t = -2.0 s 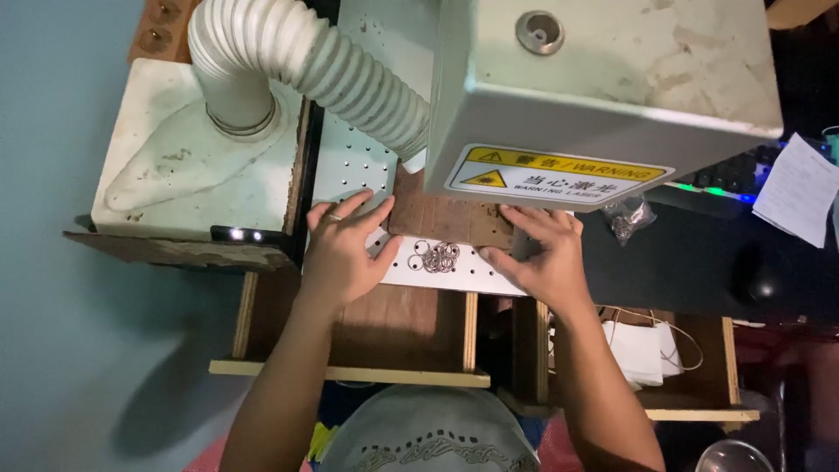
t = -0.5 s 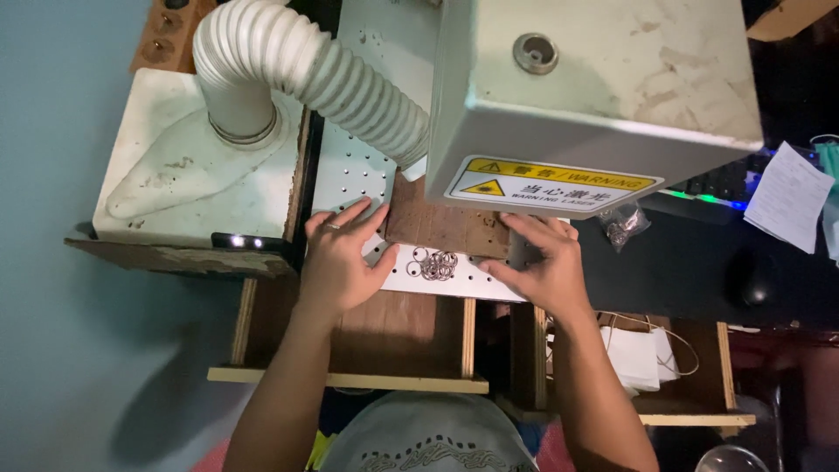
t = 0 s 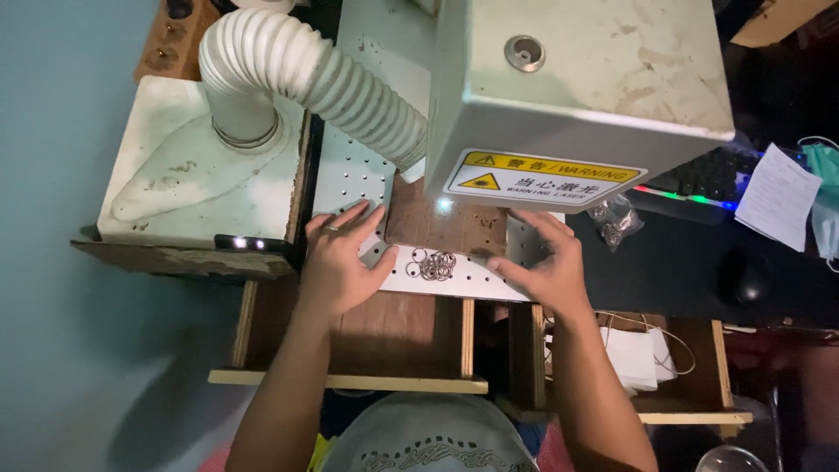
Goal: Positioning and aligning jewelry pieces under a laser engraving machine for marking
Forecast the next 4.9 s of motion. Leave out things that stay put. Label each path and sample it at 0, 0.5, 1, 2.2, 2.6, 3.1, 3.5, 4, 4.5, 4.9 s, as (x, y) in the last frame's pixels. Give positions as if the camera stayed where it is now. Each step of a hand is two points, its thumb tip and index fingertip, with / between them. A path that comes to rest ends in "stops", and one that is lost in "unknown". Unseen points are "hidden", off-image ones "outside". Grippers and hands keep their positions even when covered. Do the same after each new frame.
silver ring: (412, 269) (412, 269) (413, 270) hidden (446, 204) (446, 206) (446, 205) hidden hidden hidden
left hand: (396, 251)/(383, 211) (395, 253)/(398, 218) (412, 282)/(408, 274) (418, 230)/(413, 213) (440, 215)/(433, 201) (440, 205)/(434, 204) (439, 204)/(433, 206) (406, 258)/(384, 196) (402, 250)/(388, 200) (401, 250)/(389, 202)
right hand: (488, 262)/(514, 215) (459, 200)/(462, 185) (482, 186)/(490, 169) (471, 218)/(470, 212) (465, 202)/(465, 199) (448, 197)/(467, 191) (448, 199)/(464, 188) (488, 269)/(506, 226) (497, 264)/(506, 229) (493, 264)/(506, 229)

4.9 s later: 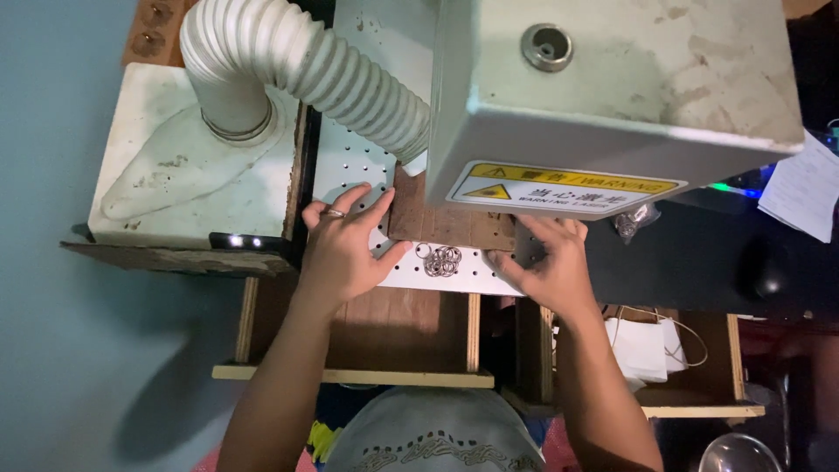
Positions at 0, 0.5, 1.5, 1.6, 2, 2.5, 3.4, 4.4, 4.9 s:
silver ring: (422, 250) (422, 250) (422, 251) (420, 256) (415, 259) (448, 248) (451, 197) stops
left hand: (404, 245)/(390, 195) (405, 251)/(386, 192) (413, 259)/(409, 270) (414, 260)/(405, 272) (403, 264)/(408, 265) (439, 249)/(447, 245) (443, 200)/(437, 194) (407, 237)/(387, 192) (412, 247)/(392, 191)
right hand: (499, 259)/(514, 222) (497, 263)/(516, 214) (455, 197)/(453, 187) (464, 187)/(466, 168) (466, 238)/(463, 223) (458, 245)/(454, 250) (464, 198)/(471, 190) (499, 245)/(523, 202) (494, 256)/(514, 221)

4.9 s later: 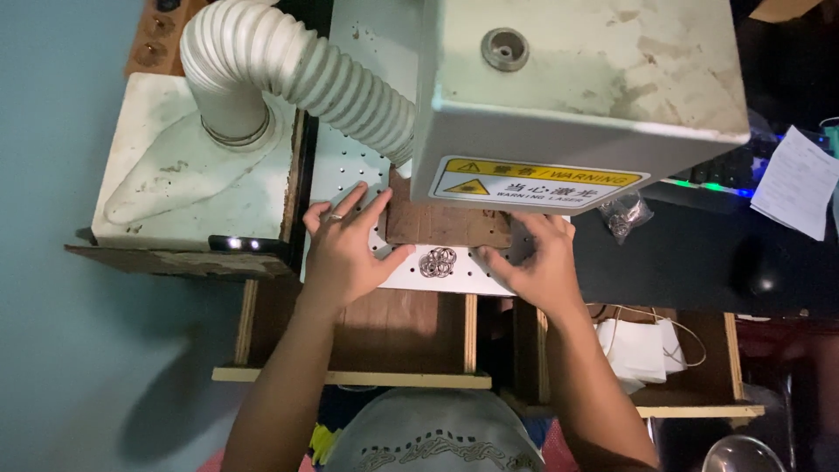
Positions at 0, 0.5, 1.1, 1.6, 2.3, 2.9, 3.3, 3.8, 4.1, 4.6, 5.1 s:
silver ring: hidden hidden hidden hidden hidden (427, 266) (431, 263) (441, 248) (450, 217) (446, 198) (446, 198)
left hand: (408, 247)/(387, 192) (406, 248)/(386, 195) (407, 248)/(387, 196) (408, 253)/(382, 192) (402, 251)/(399, 236) (428, 276)/(425, 275) (427, 265)/(429, 262) (435, 250)/(438, 245) (444, 219)/(443, 217) (439, 205)/(433, 198) (435, 198)/(431, 197)
right hand: (489, 256)/(508, 221) (488, 256)/(505, 217) (485, 256)/(505, 217) (489, 257)/(507, 213) (487, 202)/(494, 169) (481, 170)/(483, 171) (459, 251)/(457, 236) (444, 252)/(448, 256) (454, 222)/(458, 221) (455, 196)/(463, 192) (453, 195)/(464, 192)

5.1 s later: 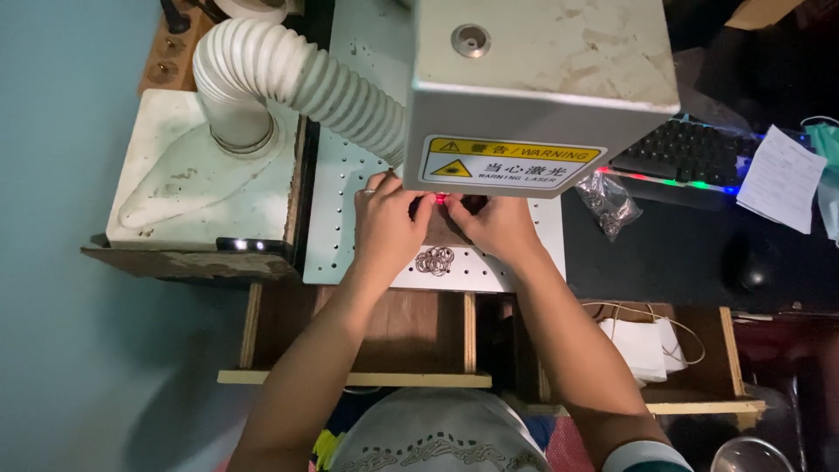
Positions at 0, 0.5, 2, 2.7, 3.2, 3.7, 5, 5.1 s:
left hand: (430, 198)/(427, 198) (427, 199)/(424, 199) (393, 240)/(371, 198) (395, 249)/(384, 206) stops
right hand: (448, 194)/(458, 191) (449, 193)/(457, 188) (492, 245)/(508, 210) (491, 256)/(496, 218) (492, 256)/(496, 218) (493, 256)/(503, 217) (442, 198)/(444, 197) (450, 200)/(448, 195)

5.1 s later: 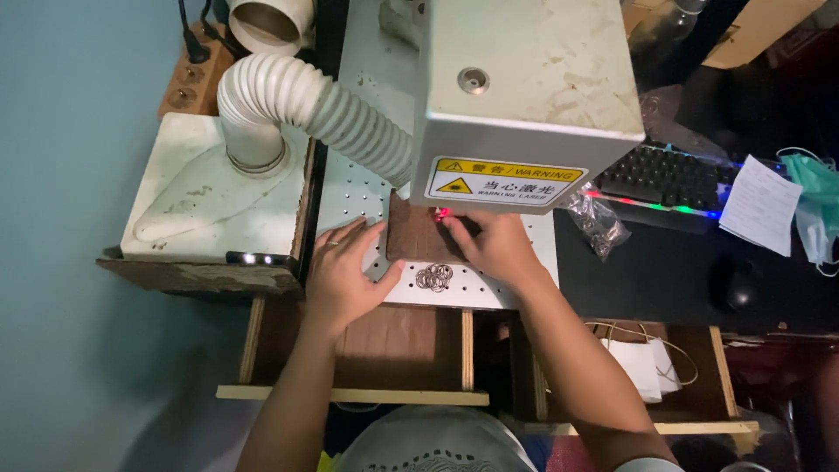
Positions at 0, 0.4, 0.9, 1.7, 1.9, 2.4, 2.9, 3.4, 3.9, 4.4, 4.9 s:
silver ring: hidden hidden (428, 271) (440, 274) (439, 263) (442, 218) stops
left hand: (399, 264)/(383, 227) (416, 280)/(407, 269) (425, 279)/(423, 276) (439, 274)/(433, 265) (432, 264)/(437, 259) (439, 228)/(432, 218) (432, 220)/(431, 219) (432, 223)/(425, 215) (411, 266)/(387, 217) stops
right hand: (451, 219)/(448, 214) (483, 192)/(481, 176) (485, 207)/(480, 199) (445, 272)/(442, 274) (443, 261)/(442, 263) (450, 216)/(453, 213) (449, 214)/(459, 202) (457, 216)/(465, 214) (482, 272)/(496, 235) stops

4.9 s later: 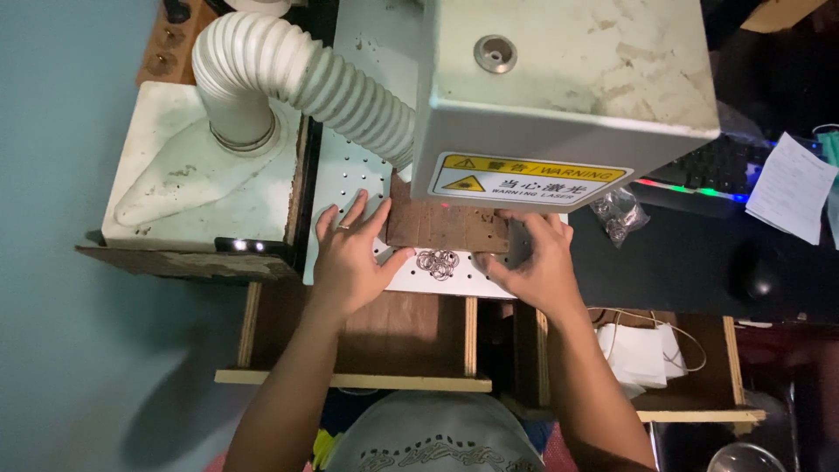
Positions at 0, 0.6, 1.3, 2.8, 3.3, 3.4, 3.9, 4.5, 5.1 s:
silver ring: (444, 205) (444, 205) (445, 196) (496, 369) (510, 265) (508, 209) hidden hidden hidden
left hand: (412, 251)/(388, 200) (412, 259)/(381, 199) (387, 240)/(368, 203) (468, 356)/(480, 355) (451, 296)/(460, 296) (415, 264)/(417, 256) (406, 245)/(401, 233) (421, 268)/(422, 263) (415, 268)/(410, 268)
right hand: (487, 264)/(504, 220) (498, 256)/(519, 216) (453, 205)/(452, 200) (518, 368)/(555, 357) (507, 261)/(515, 268) (508, 207)/(514, 203) (464, 185)/(483, 166) (488, 181)/(492, 168) (498, 186)/(495, 175)

